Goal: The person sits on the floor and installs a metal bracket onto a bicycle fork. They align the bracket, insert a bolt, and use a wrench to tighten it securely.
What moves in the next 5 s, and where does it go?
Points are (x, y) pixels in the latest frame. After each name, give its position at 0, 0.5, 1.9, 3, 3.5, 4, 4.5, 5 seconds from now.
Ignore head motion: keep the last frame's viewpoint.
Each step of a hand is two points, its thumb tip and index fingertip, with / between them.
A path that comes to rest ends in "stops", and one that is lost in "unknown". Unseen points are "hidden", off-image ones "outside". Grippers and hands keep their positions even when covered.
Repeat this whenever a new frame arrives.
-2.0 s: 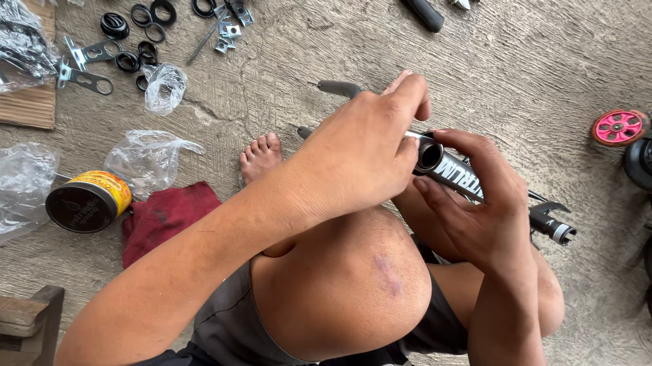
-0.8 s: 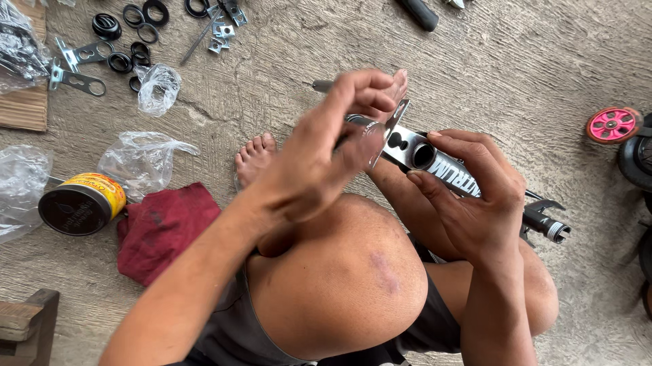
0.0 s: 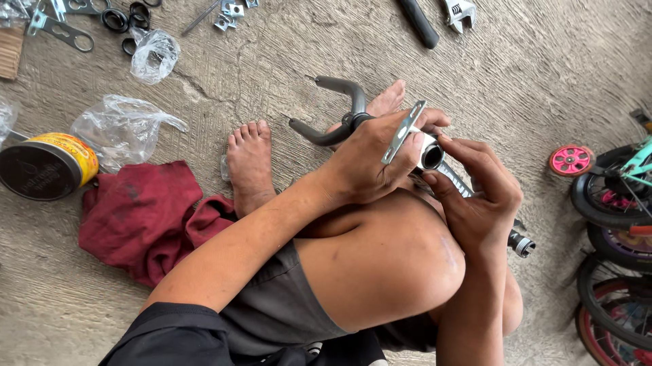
silver slotted metal bracket: (412, 137) (387, 114) (360, 113) (376, 110) (398, 106) (416, 69) (429, 44) (496, 78)
black bicycle frame with fork: (452, 180) (422, 151) (387, 160) (409, 152) (434, 150) (443, 113) (464, 78) (518, 114)
left hand: (418, 141)/(443, 121) (395, 115)/(411, 97) (366, 111)/(385, 110) (382, 109)/(402, 106) (409, 98)/(428, 104) (434, 59)/(450, 46) (416, 67)/(432, 13) (479, 92)/(495, 48)
right hand: (422, 177)/(445, 142) (399, 149)/(419, 118) (378, 148)/(395, 119) (389, 148)/(409, 119) (408, 143)/(429, 112) (414, 111)/(440, 82) (434, 85)/(455, 52) (486, 117)/(509, 87)

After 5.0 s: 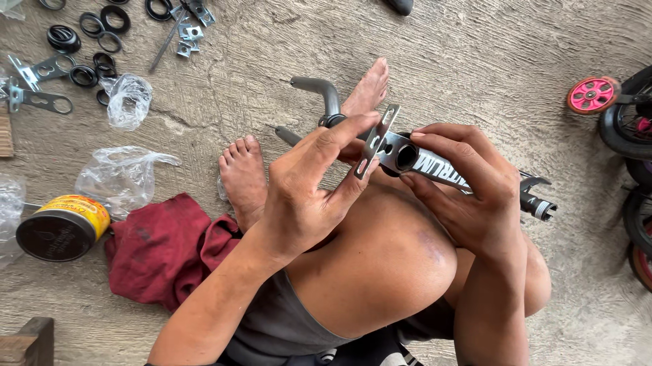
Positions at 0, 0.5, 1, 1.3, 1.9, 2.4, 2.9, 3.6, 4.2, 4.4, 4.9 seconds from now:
silver slotted metal bracket: (385, 146) (408, 138) (437, 124) (459, 120) (508, 148) (501, 178) (499, 185) (515, 207) (591, 78) (594, 28) outside
black bicycle frame with fork: (438, 168) (457, 162) (482, 163) (507, 168) (535, 204) (523, 239) (508, 235) (522, 256) (612, 96) (602, 43) outside
left hand: (373, 162)/(368, 113) (393, 154)/(393, 110) (419, 132)/(428, 100) (447, 125)/(458, 89) (498, 197)/(500, 107) (473, 237)/(483, 204) (465, 237)/(472, 199) (461, 250)/(481, 224) (540, 110)/(578, 71) (545, 57)/(578, 19) outside
right hand: (403, 173)/(417, 137) (423, 169)/(438, 130) (442, 175)/(464, 136) (452, 181)/(488, 122) (520, 125)/(536, 120) (516, 158)/(527, 155) (506, 171)/(527, 144) (525, 201)/(545, 164) (584, 96)/(628, 29) (591, 46)/outside outside

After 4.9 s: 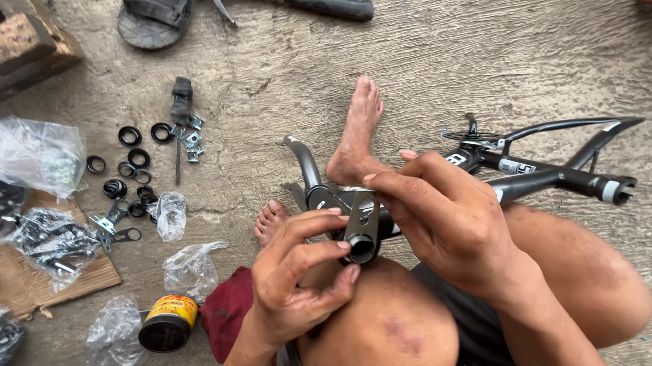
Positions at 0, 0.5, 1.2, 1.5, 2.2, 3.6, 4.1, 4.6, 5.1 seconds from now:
silver slotted metal bracket: (365, 210) (263, 193) (204, 218) (134, 263) outside hidden hidden hidden hidden
black bicycle frame with fork: (407, 208) (293, 189) (225, 217) (153, 263) (162, 254) (71, 198) (99, 189) (92, 194) (89, 201)
left hand: (357, 264)/(342, 245) (274, 245)/(249, 226) (205, 268)/(164, 212) (131, 222)/(109, 224) outside (24, 163)/(91, 196) (62, 122)/(105, 190) outside/(67, 178) outside/(55, 203)
right hand: (386, 193)/(373, 172) (277, 172)/(247, 154) (230, 199)/(188, 187) (156, 223)/(110, 213) (131, 242)/(166, 229) (71, 229)/(104, 229) (107, 232)/(134, 228) (98, 249)/(124, 237) (92, 258)/(118, 241)

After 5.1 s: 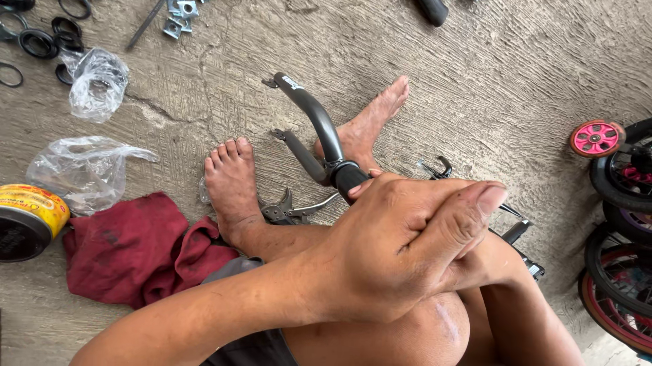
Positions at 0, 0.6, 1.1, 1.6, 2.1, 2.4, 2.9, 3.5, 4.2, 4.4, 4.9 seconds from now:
silver slotted metal bracket: hidden hidden hidden hidden hidden (406, 340) (374, 288) (353, 279) (365, 319) (349, 332) (312, 313)
black bicycle frame with fork: (352, 182) (348, 177) (348, 186) (337, 189) (327, 215) (445, 314) (392, 321) (381, 330) (385, 355) (375, 363) outside
left hand: (496, 202)/(475, 234) (464, 216)/(465, 222) (445, 236)/(458, 248) (396, 251)/(423, 251) (384, 313)/(421, 289) (443, 307)/(416, 300) (382, 255)/(372, 271) (343, 250)/(351, 260) (390, 300)/(390, 310) (378, 318)/(376, 326) (365, 273)/(325, 312)
right hand: (410, 279)/(380, 248) (404, 280)/(378, 242) (397, 284)/(376, 240) (379, 287)/(365, 250) (376, 321)/(368, 263) (393, 287)/(388, 250) (342, 287)/(359, 259) (319, 298)/(348, 271) (345, 338)/(352, 316) (333, 347)/(339, 328) (302, 354)/(327, 327)

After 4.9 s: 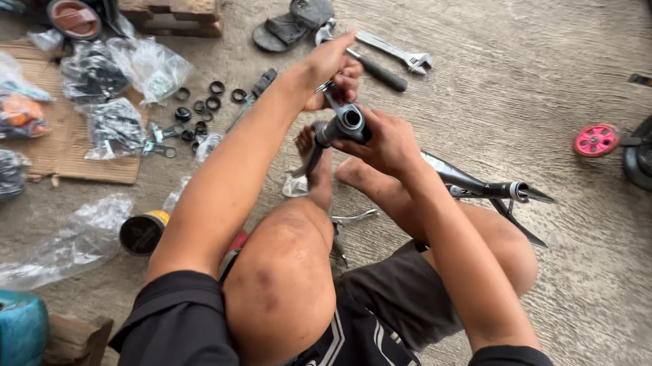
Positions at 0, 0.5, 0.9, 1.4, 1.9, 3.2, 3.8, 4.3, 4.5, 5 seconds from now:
silver slotted metal bracket: (339, 105) (333, 98) (330, 92) (336, 90) (293, 43) outside (255, 7) stops
black bicycle frame with fork: (438, 171) (430, 163) (409, 153) (404, 150) (320, 65) (294, 36) (292, 36) stops
left hand: (355, 26)/(342, 74) (341, 26)/(328, 63) (312, 23)/(314, 60) (336, 40)/(331, 58) (287, 49)/(288, 44) (257, 17)/outside (252, 28)/outside (254, 20)/(256, 0) stops
right hand: (338, 145)/(353, 120) (324, 135)/(339, 114) (321, 125)/(339, 108) (328, 122)/(341, 108) (301, 82)/(305, 40) (296, 46)/(313, 20) (291, 34)/(303, 23) (281, 30)/(297, 27) (278, 32)/(295, 27) (276, 31)/(292, 24)

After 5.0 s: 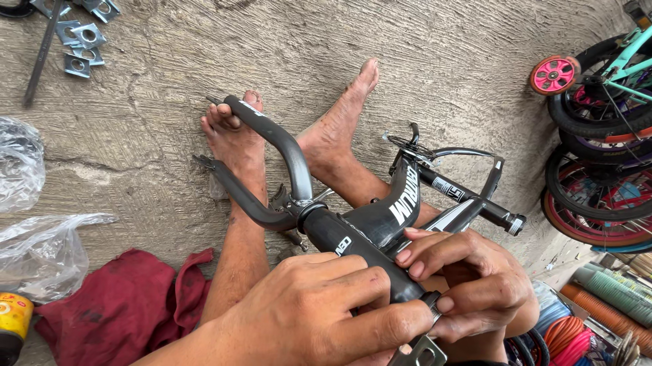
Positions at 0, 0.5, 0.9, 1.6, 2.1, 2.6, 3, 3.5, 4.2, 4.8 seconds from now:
silver slotted metal bracket: (422, 353) (412, 352) (425, 314) (429, 281) outside outside outside outside outside outside
black bicycle frame with fork: (386, 219) (383, 249) (388, 238) (389, 223) (374, 364) outside outside outside outside outside
black ring nut: (4, 150) (4, 150) (4, 150) (4, 150) (4, 150) (4, 150) (4, 150) outside (265, 291) (425, 279)
left hand: (397, 348)/(415, 318) (370, 307)/(374, 244) (299, 230)/(281, 169) outside (173, 256)/(152, 241) (161, 324)/(144, 314) (96, 304)/(74, 297) outside outside outside
right hand: (433, 337)/(448, 298) (436, 316)/(436, 253) (386, 266)/(422, 218) (395, 246)/(427, 206) (360, 353)/(405, 340) outside outside (339, 342)/(372, 331) outside outside

